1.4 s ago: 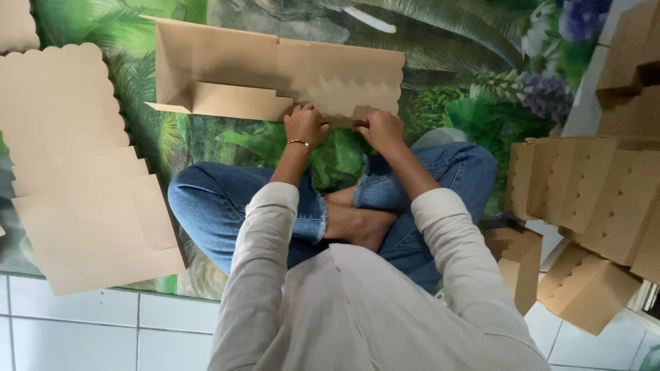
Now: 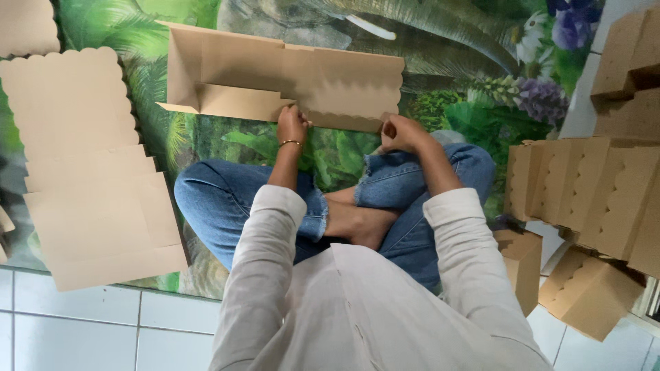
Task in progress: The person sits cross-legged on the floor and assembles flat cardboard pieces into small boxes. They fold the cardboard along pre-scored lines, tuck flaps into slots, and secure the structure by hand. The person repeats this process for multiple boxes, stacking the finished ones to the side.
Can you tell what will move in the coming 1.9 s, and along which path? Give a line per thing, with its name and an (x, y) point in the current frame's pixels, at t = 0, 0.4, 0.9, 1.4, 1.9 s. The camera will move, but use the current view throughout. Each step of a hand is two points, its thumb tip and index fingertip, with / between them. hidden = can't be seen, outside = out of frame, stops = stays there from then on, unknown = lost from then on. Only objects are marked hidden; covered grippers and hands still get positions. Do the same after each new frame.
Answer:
partly folded cardboard box blank: (284, 79) (285, 77) (285, 79) (283, 77) (263, 60)
left hand: (311, 120)/(302, 120) (357, 145)/(375, 126) (374, 150)/(383, 128) (382, 138)/(378, 113) (327, 138)/(305, 129)
right hand: (377, 148)/(386, 134) (388, 138)/(388, 131) (387, 133)/(394, 123) (385, 128)/(394, 116) (358, 156)/(348, 140)

